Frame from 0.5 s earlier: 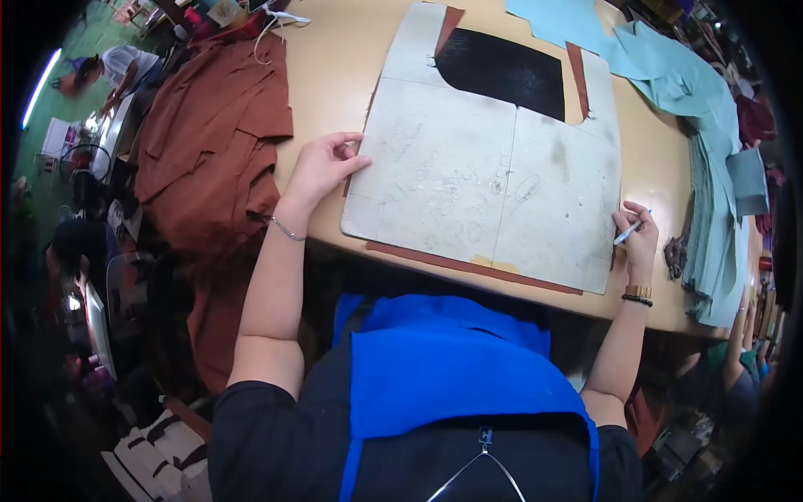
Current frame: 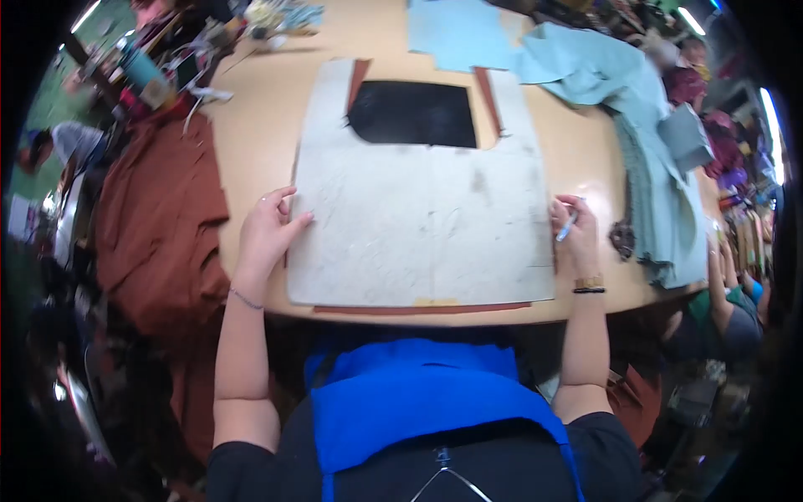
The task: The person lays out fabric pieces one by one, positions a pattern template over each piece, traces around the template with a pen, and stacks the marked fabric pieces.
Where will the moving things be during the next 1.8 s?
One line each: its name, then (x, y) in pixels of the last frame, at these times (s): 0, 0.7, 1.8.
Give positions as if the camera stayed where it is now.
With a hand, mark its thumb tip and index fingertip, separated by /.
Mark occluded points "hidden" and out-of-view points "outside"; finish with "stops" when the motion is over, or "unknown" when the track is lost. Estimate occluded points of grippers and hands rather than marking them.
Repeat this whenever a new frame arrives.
blue ballpoint pen: (567, 226) (479, 143) (412, 114)
left hand: (312, 217)/(299, 193) (411, 180)/(409, 149) (397, 186)/(369, 148)
right hand: (558, 203)/(556, 197) (451, 141)/(450, 139) (382, 120)/(383, 121)

